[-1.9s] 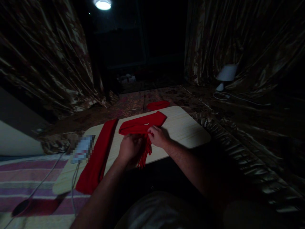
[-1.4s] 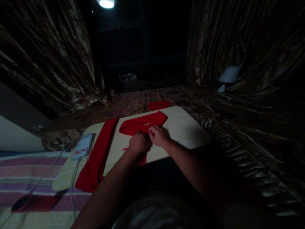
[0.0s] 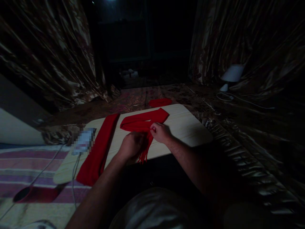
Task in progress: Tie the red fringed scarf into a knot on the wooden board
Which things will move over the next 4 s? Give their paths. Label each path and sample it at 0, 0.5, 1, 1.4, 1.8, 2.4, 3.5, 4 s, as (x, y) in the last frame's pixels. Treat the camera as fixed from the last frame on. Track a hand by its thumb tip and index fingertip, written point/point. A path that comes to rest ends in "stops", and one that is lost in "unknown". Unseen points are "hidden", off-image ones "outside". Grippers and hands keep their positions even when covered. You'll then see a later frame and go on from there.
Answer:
left hand: (142, 138)/(143, 139) (147, 132)/(147, 135) (144, 147)/(141, 152) (143, 140)/(146, 140) (144, 140)/(146, 141) (135, 157)/(134, 160) (134, 143)/(137, 142) (135, 145)/(139, 144)
right hand: (153, 130)/(151, 130) (153, 130)/(151, 130) (153, 130)/(151, 129) (153, 130)/(152, 130) (152, 130)/(151, 130) (152, 130)/(151, 130) (151, 135)/(150, 133) (147, 137)/(143, 138)

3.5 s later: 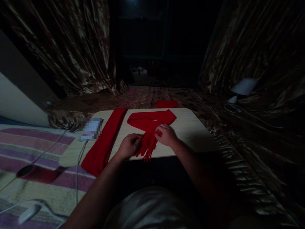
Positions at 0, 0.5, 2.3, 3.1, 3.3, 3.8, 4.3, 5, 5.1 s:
left hand: (140, 140)/(143, 139) (142, 142)/(146, 142) (135, 138)/(137, 135) (144, 127)/(144, 121) (140, 124)/(141, 120) (137, 123)/(135, 118) (131, 123)/(129, 118) stops
right hand: (157, 134)/(156, 132) (153, 135)/(150, 136) (169, 124)/(166, 121) (164, 125)/(164, 127) (165, 122)/(165, 120) (168, 120)/(170, 114) (177, 117)/(179, 114) (171, 121)/(171, 116) (171, 122)/(170, 117)

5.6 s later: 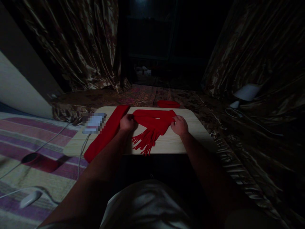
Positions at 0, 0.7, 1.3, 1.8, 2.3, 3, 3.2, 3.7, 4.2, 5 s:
red fringed scarf: (153, 123) (153, 123) (154, 123) (154, 124) (153, 124) (154, 119) (154, 122) (155, 121) (156, 117) (156, 116)
left hand: (133, 119)/(134, 116) (129, 118)/(126, 114) (138, 124)/(137, 125) (146, 126)/(148, 122) (146, 125)/(147, 124) (135, 117)/(136, 118) (138, 118)/(138, 114) (142, 121)/(143, 120) unknown
right hand: (174, 122)/(172, 118) (184, 122)/(184, 119) (174, 123)/(174, 123) (167, 126)/(162, 123) (166, 124)/(162, 121) (184, 120)/(183, 116) (177, 122)/(178, 113) (174, 122)/(173, 117) (176, 122)/(173, 117) (164, 125)/(167, 129)

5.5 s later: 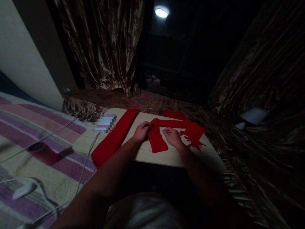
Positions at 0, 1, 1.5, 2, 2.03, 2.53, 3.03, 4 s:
red fringed scarf: (171, 125) (168, 132) (168, 132) (168, 132) (168, 132) (169, 132) (169, 131) (168, 135)
left hand: (149, 128)/(152, 126) (157, 135)/(156, 132) (156, 136)/(155, 134) stops
right hand: (164, 131)/(163, 132) (171, 145)/(167, 146) (175, 131)/(179, 125) (186, 130)/(189, 125) (187, 131)/(190, 126) (190, 134)/(195, 130) (194, 127)/(193, 126) (160, 128)/(160, 128)

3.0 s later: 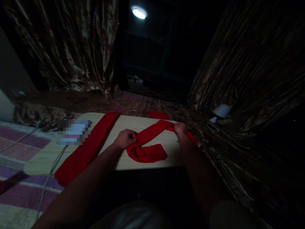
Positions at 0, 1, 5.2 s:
right hand: (176, 125)/(175, 124) (141, 130)/(142, 130) (149, 133)/(153, 136)

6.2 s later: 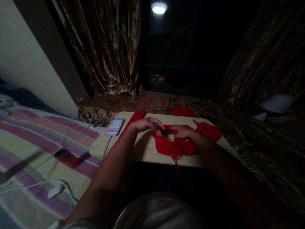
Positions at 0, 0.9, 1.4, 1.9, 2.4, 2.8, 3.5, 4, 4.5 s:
red fringed scarf: (174, 144) (177, 130) (176, 128) (175, 121) (174, 115) (175, 115) (171, 120) (175, 119) (175, 120)
left hand: (156, 127)/(160, 124) (167, 129)/(168, 127) (164, 129)/(164, 129) (165, 118)/(163, 119) (159, 118)/(159, 118) (162, 118)/(161, 118) (159, 116)/(157, 115) (155, 117)/(153, 116) (167, 130)/(163, 123)
right hand: (175, 136)/(169, 129) (187, 129)/(186, 125) (186, 126)/(184, 126) (185, 124)/(181, 123) (182, 116)/(182, 116) (185, 118)/(180, 115) (178, 119)/(175, 118) (170, 153)/(169, 149) (189, 149)/(188, 145)

